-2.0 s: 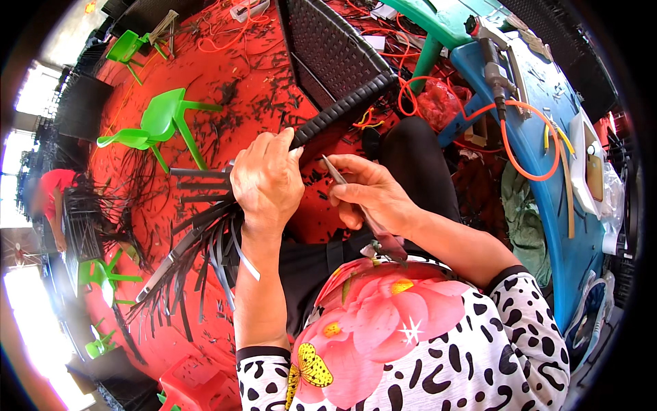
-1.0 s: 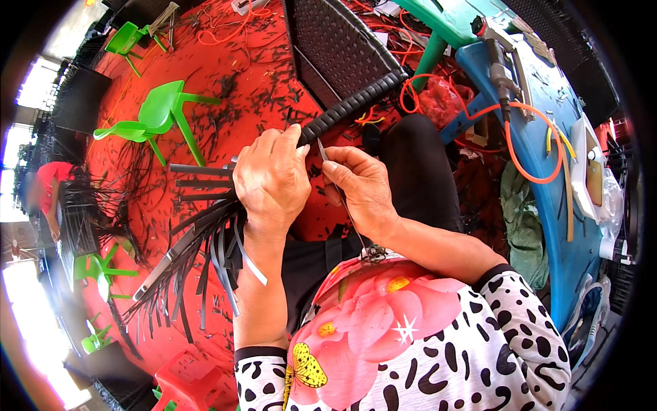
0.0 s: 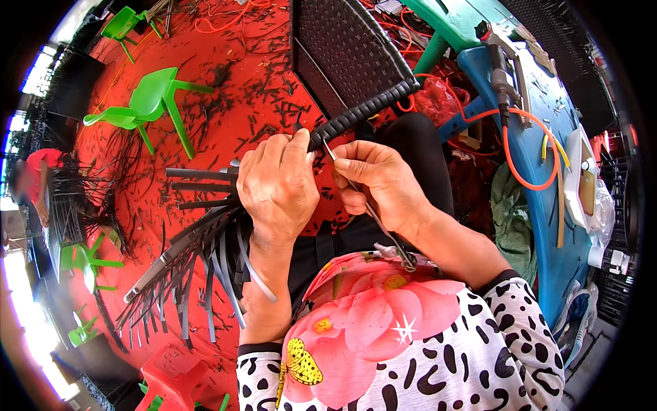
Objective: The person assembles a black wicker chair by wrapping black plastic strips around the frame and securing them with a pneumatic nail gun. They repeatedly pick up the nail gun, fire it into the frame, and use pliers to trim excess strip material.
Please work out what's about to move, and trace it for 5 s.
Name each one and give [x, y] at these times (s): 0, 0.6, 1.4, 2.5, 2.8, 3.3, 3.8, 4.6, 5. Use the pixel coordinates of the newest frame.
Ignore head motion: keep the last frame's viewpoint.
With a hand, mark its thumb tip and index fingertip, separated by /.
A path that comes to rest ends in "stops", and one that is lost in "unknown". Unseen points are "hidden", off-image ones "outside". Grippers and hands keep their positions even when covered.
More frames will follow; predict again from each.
black wicker chair frame: [318, 137] [320, 142] [320, 140] [325, 150] [324, 147] [326, 141] [322, 139] [316, 131] [307, 120]
flat metal weaving tool: [368, 206] [370, 216] [366, 215] [454, 184] [550, 155] hidden hidden hidden hidden
left hand: [307, 157]/[304, 133] [308, 155]/[304, 139] [311, 164]/[307, 141] [322, 175]/[316, 151] [317, 172]/[314, 147] [316, 164]/[313, 141] [315, 166]/[313, 145] [296, 153]/[301, 127] [284, 143]/[292, 117]
right hand: [338, 156]/[336, 161] [344, 154]/[331, 166] [346, 158]/[332, 167] [466, 132]/[450, 122] [551, 166]/[549, 160] [574, 187]/[578, 175] [349, 183]/[335, 158] [320, 146]/[327, 118] [301, 142]/[318, 104]

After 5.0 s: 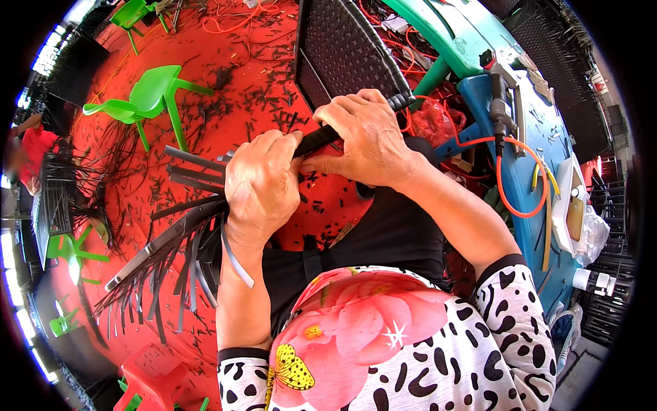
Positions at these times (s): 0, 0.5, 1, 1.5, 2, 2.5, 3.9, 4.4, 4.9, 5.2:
black wicker chair frame: [312, 141] [311, 142] [326, 145] [329, 146] [319, 155] [313, 158] [319, 149] [320, 157] [329, 151] [321, 154]
gray pneumatic nail gun: [502, 101] [502, 101] [501, 97] [512, 76] [503, 104] [413, 200] [397, 200] [521, 133] [512, 118] [506, 114]
left hand: [288, 161]/[298, 137] [289, 161]/[295, 135] [300, 183]/[296, 159] [303, 178]/[302, 154] [310, 175]/[308, 154] [310, 177]/[312, 160] [310, 171]/[312, 165] [309, 171]/[310, 153] [319, 156]/[301, 161] [311, 145]/[296, 158]
right hand: [304, 162]/[325, 126] [310, 161]/[324, 134] [497, 88]/[524, 96] [500, 83]/[520, 70] [495, 136]/[488, 126] [426, 270]/[413, 235] [409, 262]/[401, 223] [525, 153]/[516, 138] [506, 125]/[518, 112] [496, 109]/[512, 104]

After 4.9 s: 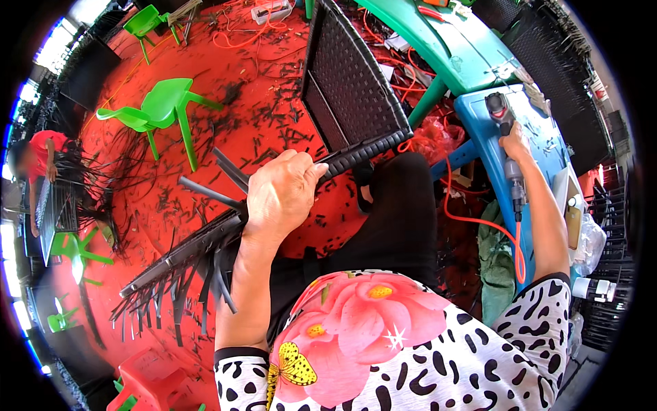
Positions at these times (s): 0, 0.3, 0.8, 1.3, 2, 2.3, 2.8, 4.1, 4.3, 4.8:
black wicker chair frame: [331, 164] [322, 167] [323, 170] [320, 177] [322, 170] [322, 169] [319, 158] [314, 151] [317, 148] [294, 163]
left hand: [321, 168]/[305, 173] [314, 159]/[301, 170] [324, 194]/[310, 172] [320, 192]/[312, 176] [320, 187]/[308, 171] [319, 187]/[310, 167] [312, 174]/[302, 156] [309, 164]/[299, 141] [307, 148]/[290, 118] [270, 132]/[266, 117]
right hand: [502, 138]/[513, 126] [492, 124]/[508, 117] [481, 105]/[488, 91] [334, 176]/[335, 173] [333, 169]/[334, 159] [334, 169]/[329, 156] [347, 157]/[347, 144] [333, 159]/[318, 128] [334, 137]/[320, 113] [302, 155]/[311, 146]

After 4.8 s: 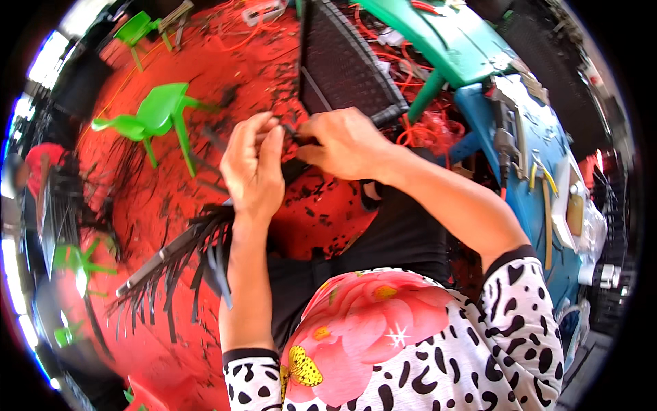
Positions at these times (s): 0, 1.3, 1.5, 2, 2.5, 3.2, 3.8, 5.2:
black wicker chair frame: [298, 162] [297, 131] [289, 139] [294, 145] [302, 142] [313, 151] [278, 162] [310, 171]
yellow-handled pliers: [540, 172] [552, 145] [451, 113] [336, 130] [437, 104] [536, 167] stops
left hand: [272, 132]/[266, 117] [266, 111]/[266, 95] [268, 120]/[267, 108] [287, 130]/[286, 121] [287, 140]/[285, 116] [292, 154]/[307, 113] [246, 141]/[244, 95] [311, 174]/[304, 163]
right hand: [305, 154]/[313, 144] [545, 147]/[554, 137] [448, 133]/[451, 94] [361, 140]/[350, 108] [432, 118]/[433, 89] [554, 156]/[562, 156] [293, 166]/[290, 146] [332, 162]/[342, 176]

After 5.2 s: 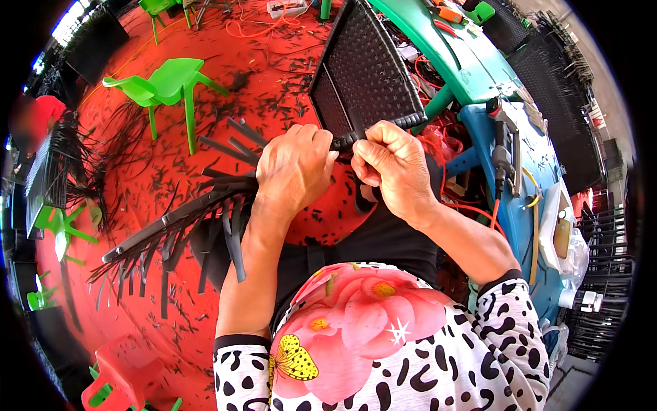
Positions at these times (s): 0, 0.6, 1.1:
left hand: [329, 155]/[324, 143] [329, 158]/[325, 142] [324, 154]/[328, 130]
right hand: [358, 142]/[365, 155] [311, 97]/[324, 102] [310, 106]/[324, 105]

